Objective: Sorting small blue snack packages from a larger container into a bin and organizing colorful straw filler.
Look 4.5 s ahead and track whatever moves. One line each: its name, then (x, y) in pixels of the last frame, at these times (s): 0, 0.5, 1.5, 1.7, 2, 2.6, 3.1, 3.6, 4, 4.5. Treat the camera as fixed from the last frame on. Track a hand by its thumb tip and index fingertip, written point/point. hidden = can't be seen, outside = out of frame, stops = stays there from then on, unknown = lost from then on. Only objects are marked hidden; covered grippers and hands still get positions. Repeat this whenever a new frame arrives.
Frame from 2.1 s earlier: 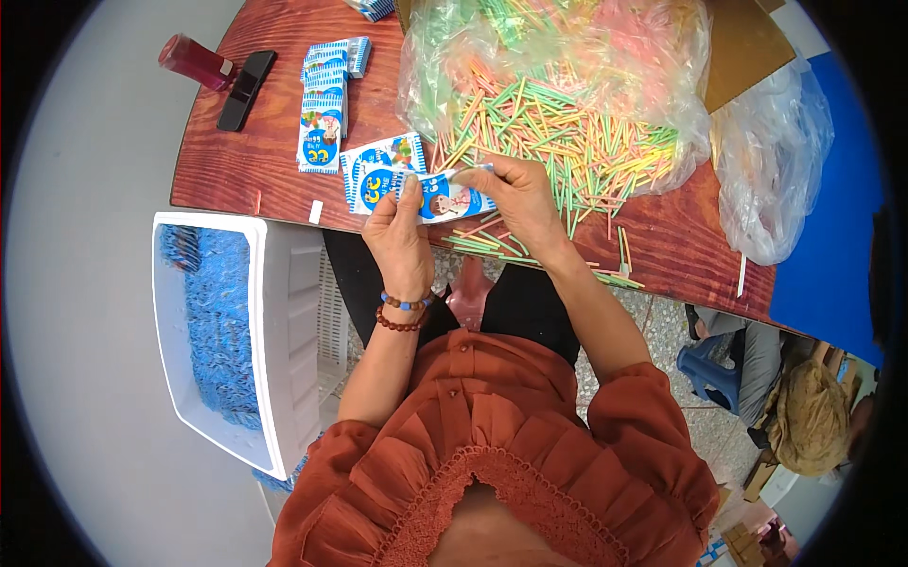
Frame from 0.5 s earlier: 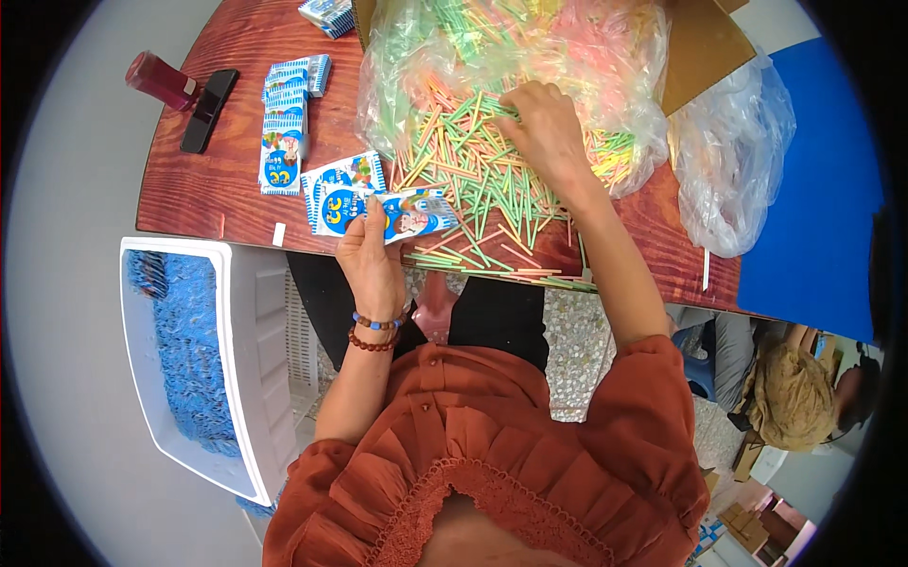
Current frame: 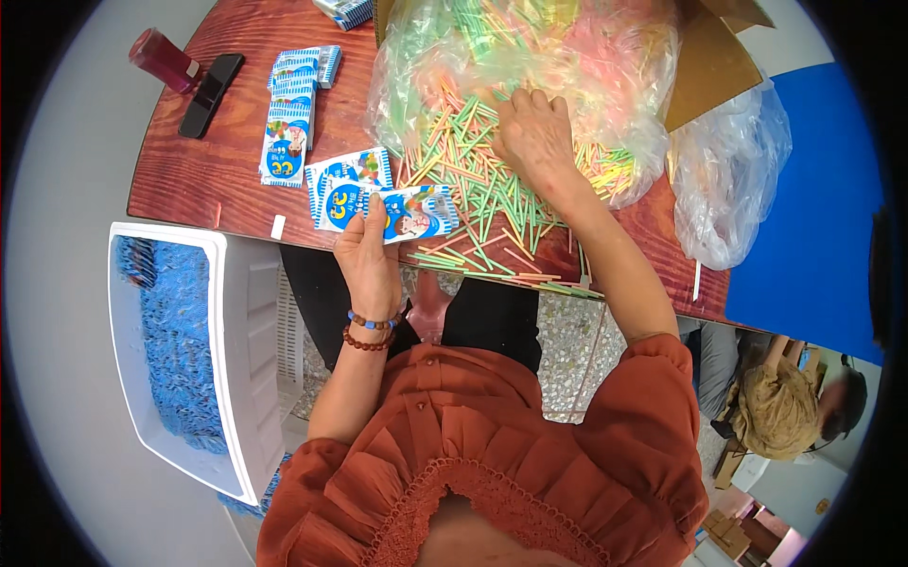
blue and white snack packet: (414, 213) (414, 210) (410, 200) (412, 190) (417, 181) (433, 148) (429, 156) (421, 145) (388, 125) (269, 159)
bunch of colorful candy straws: hidden hidden (502, 108) (503, 103) (513, 93) (531, 111) (493, 122) (443, 113) hidden hidden
left hand: (373, 200)/(386, 204) (374, 200)/(390, 200) (374, 190)/(389, 185) (376, 182)/(393, 178) (383, 175)/(400, 171) (388, 149)/(412, 151) (393, 149)/(419, 144) (396, 139)/(420, 127) (353, 135)/(385, 110) (260, 198)/(250, 190)
right hand: (504, 128)/(503, 101) (517, 122)/(512, 113) (504, 129)/(496, 115) (505, 123)/(504, 103) (511, 104)/(511, 92) (538, 98)/(506, 83) (483, 123)/(470, 94) (462, 119)/(453, 82) (432, 139)/(427, 113) (288, 134)/(292, 138)

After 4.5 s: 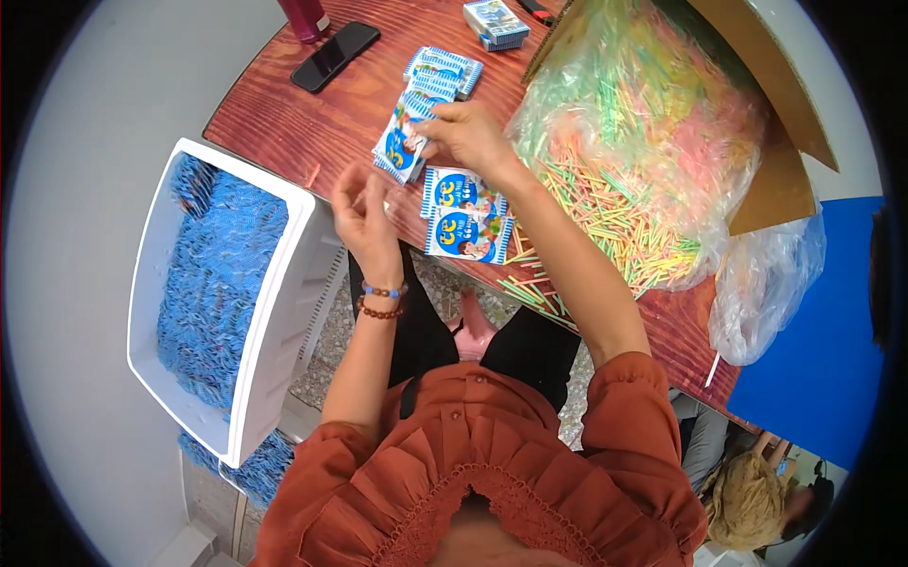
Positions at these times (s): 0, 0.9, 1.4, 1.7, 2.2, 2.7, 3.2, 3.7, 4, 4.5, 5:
blue and white snack packet: (470, 235) (478, 216) (494, 204) (515, 207) (547, 248) (552, 247) (549, 252) (545, 249) (545, 245) (559, 230) (552, 234)
bunch of colorful candy straws: hidden hidden hidden hidden hidden hidden hidden hidden (608, 189) (621, 186) (581, 174)
left hand: (377, 176)/(365, 163) (441, 197)/(414, 186) (449, 176)/(442, 161) (465, 183)/(467, 176) (491, 222)/(493, 215) (486, 213)/(506, 215) (481, 221)/(501, 233) (481, 220)/(500, 230) (484, 217)/(503, 224) (496, 213)/(514, 219) (493, 216)/(513, 220)
right hand: (421, 127)/(420, 131) (484, 199)/(494, 189) (504, 162)/(500, 147) (519, 190)/(514, 190) (536, 232)/(537, 240) (573, 253)/(579, 231) (604, 230)/(606, 213) (593, 210)/(598, 204) (605, 195)/(608, 191) (613, 183)/(601, 181) (585, 189)/(581, 171)

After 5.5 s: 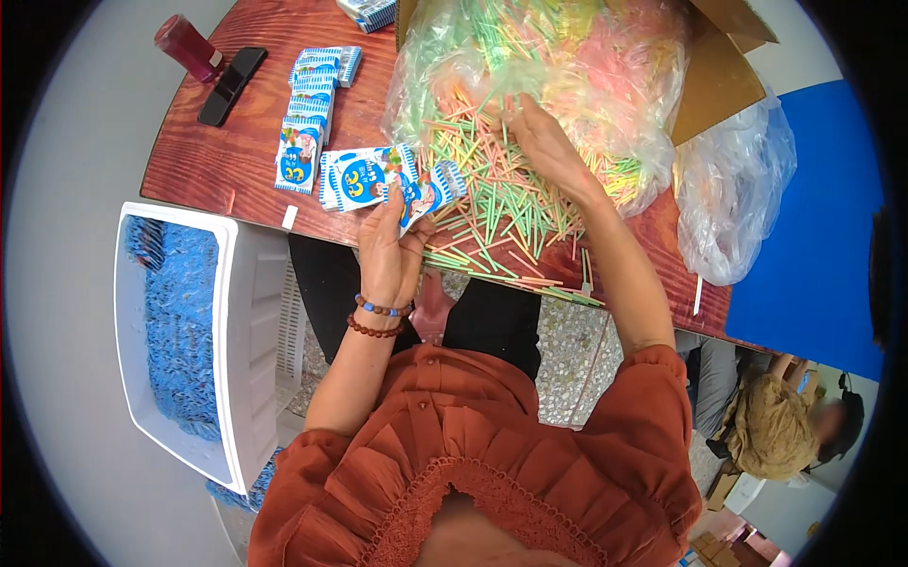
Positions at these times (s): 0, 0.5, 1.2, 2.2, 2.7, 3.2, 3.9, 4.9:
blue and white snack packet: (430, 191) (431, 189) (456, 172) (451, 121) (331, 144) (296, 164) stops
blue and white snack packet: (366, 176) (366, 176) (366, 176) (366, 176) (366, 176) (366, 176) (360, 180) (417, 209)
bunch of colorful candy straws: (506, 118) (495, 148) (535, 139) hidden hidden hidden hidden hidden
left hand: (392, 189)/(414, 191) (394, 188)/(416, 190) (421, 165)/(443, 170) (410, 124)/(429, 109) (295, 171)/(310, 148) (317, 187)/(296, 169) (346, 189)/(338, 194) (384, 200)/(400, 194)
right hand: (497, 123)/(498, 107) (489, 150)/(483, 141) (527, 129)/(519, 128) (520, 111)/(495, 91) (361, 128)/(352, 132) (339, 136)/(349, 132) (398, 164)/(406, 145) (508, 166)/(508, 158)

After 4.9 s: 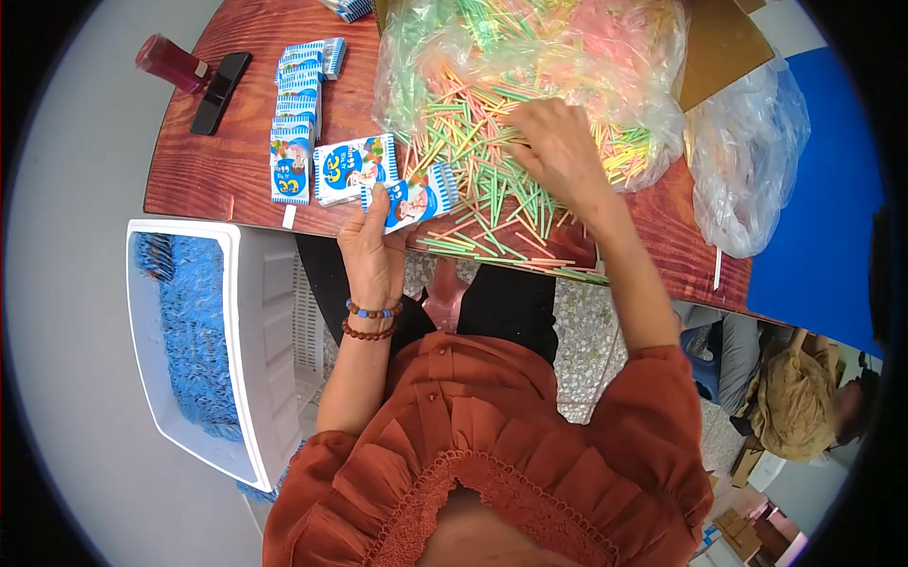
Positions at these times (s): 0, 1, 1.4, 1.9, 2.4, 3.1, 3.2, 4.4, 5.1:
blue and white snack packet: (413, 198) (419, 198) (417, 189) (427, 165) (420, 170) (425, 139) (428, 138) (395, 138) (316, 168)
bunch of colorful candy straws: hidden (523, 112) (508, 116) (515, 110) (476, 118) hidden hidden hidden hidden
single green candy straw: hidden hidden hidden hidden hidden (421, 168) (422, 170) (441, 101) hidden
left hand: (379, 192)/(396, 183) (392, 191)/(406, 183) (386, 185)/(405, 181) (389, 167)/(414, 165) (387, 168)/(411, 161) (396, 146)/(418, 129) (399, 144)/(421, 126) (362, 149)/(384, 131) (304, 190)/(315, 170)
right hand: (506, 144)/(506, 136) (510, 104)/(507, 106) (496, 111)/(487, 114) (517, 93)/(497, 87) (465, 105)/(431, 93) (474, 102)/(436, 91) (471, 103)/(438, 97) (461, 94)/(458, 84) (338, 161)/(352, 153)

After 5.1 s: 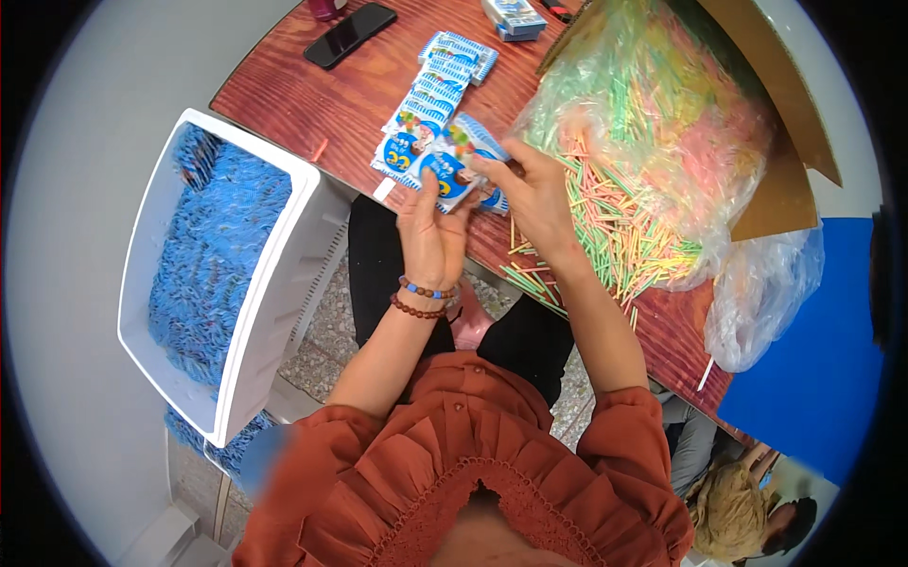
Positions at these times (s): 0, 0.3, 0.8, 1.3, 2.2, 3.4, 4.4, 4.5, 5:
blue and white snack packet: (457, 162) (401, 157) stops
blue and white snack packet: (494, 198) (494, 198) (494, 198) (482, 174) (530, 217) (514, 213) (539, 212) (549, 208) (568, 208)
bunch of colorful candy straws: hidden hidden hidden hidden hidden hidden (608, 187) (621, 187) (627, 201)
left hand: (419, 172)/(434, 159) (391, 174)/(368, 153) (406, 178)/(390, 152) (441, 178)/(416, 173) (478, 198)/(478, 188) (450, 196)/(472, 207) (478, 192)/(499, 202) (486, 189)/(507, 199) (508, 183)/(530, 192)
right hand: (471, 165)/(480, 163) (417, 138)/(436, 137) (486, 176)/(508, 159) (491, 161)/(506, 160) (516, 207)/(514, 204) (552, 184)/(570, 180) (624, 169)/(611, 161) (635, 172)/(621, 160) (636, 192)/(625, 171)

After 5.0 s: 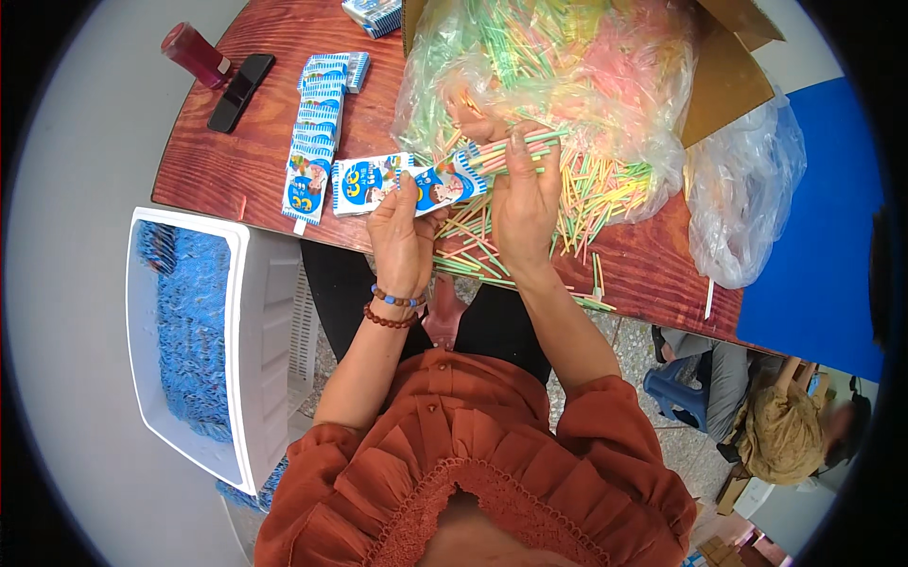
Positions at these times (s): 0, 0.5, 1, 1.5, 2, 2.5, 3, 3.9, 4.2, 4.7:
blue and white snack packet: (445, 181) (451, 171) (451, 137) (313, 184) (298, 197) stops
blue and white snack packet: (370, 183) (370, 183) (370, 183) (370, 183) (370, 183) (370, 183) (378, 178) (417, 198) (420, 202) (428, 202)
left hand: (401, 176)/(428, 176) (416, 168)/(443, 167) (427, 152)/(443, 137) (300, 198)/(302, 182) (337, 205)/(307, 190) (385, 197)/(367, 181) (369, 190)/(336, 171) (386, 195)/(388, 183) (386, 195)/(393, 191) (384, 192)/(405, 202)
right hand: (521, 135)/(506, 117) (501, 137)/(482, 113) (545, 116)/(520, 111) (341, 167)/(343, 166) (419, 147)/(428, 138) (399, 177)/(415, 150) (411, 152)/(415, 151) (444, 190)/(443, 191) (444, 193)/(445, 196) (454, 224)/(451, 192)

